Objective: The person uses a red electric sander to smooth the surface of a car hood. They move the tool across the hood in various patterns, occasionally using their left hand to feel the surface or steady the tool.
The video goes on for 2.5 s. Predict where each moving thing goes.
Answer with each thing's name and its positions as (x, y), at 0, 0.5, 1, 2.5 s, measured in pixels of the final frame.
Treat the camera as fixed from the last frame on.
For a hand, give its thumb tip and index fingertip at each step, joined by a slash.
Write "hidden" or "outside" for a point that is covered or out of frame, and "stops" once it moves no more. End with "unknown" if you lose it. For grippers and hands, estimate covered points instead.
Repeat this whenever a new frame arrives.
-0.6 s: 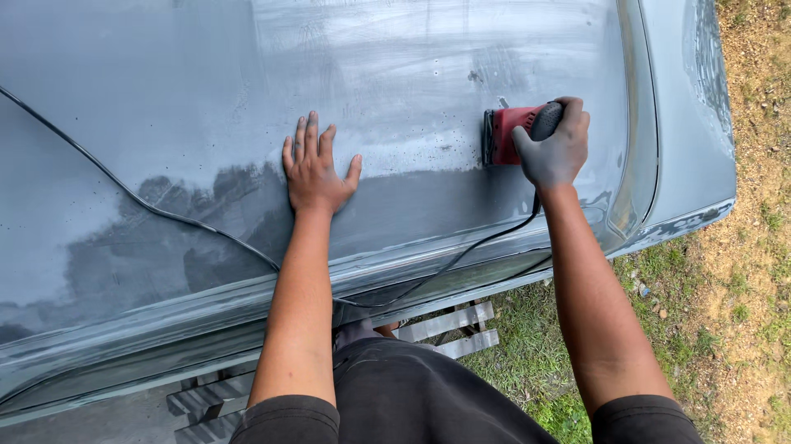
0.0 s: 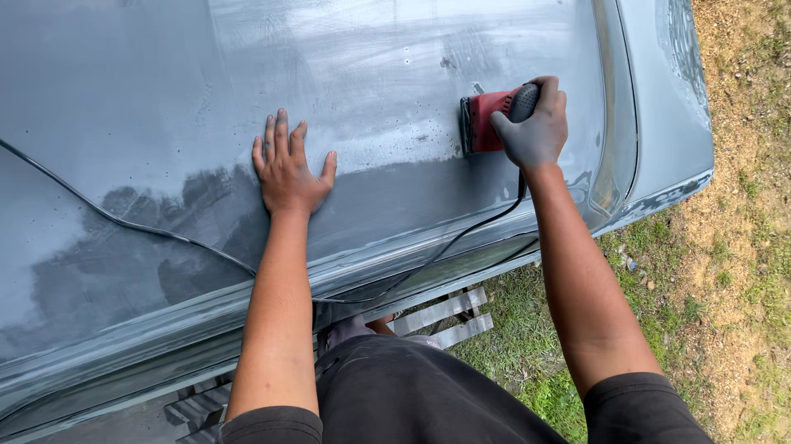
red electric sander: (497, 120) (477, 126) (468, 125) (477, 121)
right hand: (498, 115)/(529, 91) (481, 116)/(511, 91) (470, 114)/(500, 90) (477, 117)/(508, 93)

